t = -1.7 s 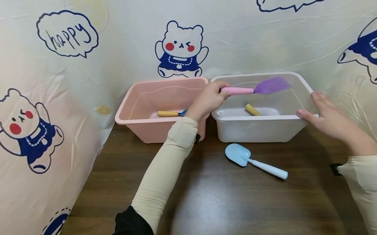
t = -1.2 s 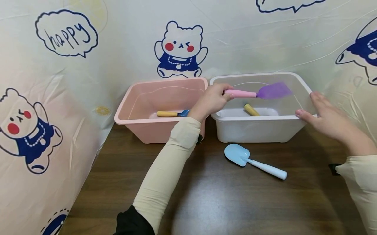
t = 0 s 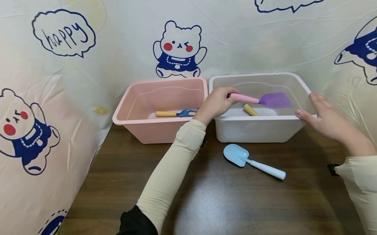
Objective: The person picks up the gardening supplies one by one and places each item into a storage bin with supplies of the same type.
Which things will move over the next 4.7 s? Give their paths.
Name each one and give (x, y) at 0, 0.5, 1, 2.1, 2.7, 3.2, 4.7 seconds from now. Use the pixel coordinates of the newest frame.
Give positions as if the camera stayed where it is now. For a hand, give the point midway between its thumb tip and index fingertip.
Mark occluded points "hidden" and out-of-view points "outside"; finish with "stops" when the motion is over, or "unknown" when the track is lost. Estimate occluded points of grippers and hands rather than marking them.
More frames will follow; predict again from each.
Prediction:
light blue shovel: (250, 162) (250, 162) (250, 162) (241, 156) (252, 169) (246, 173) (247, 168)
left hand: (235, 96) (235, 96) (238, 99) (279, 165) (270, 197) (231, 192) (224, 162)

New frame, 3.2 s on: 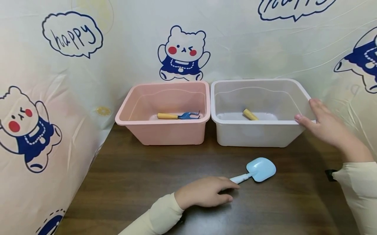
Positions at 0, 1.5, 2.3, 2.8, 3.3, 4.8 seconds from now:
light blue shovel: (247, 176) (248, 171) (259, 157) (263, 137) (266, 122) (261, 93)
left hand: (232, 194) (225, 165) (226, 150) (227, 132) (229, 118) (230, 91)

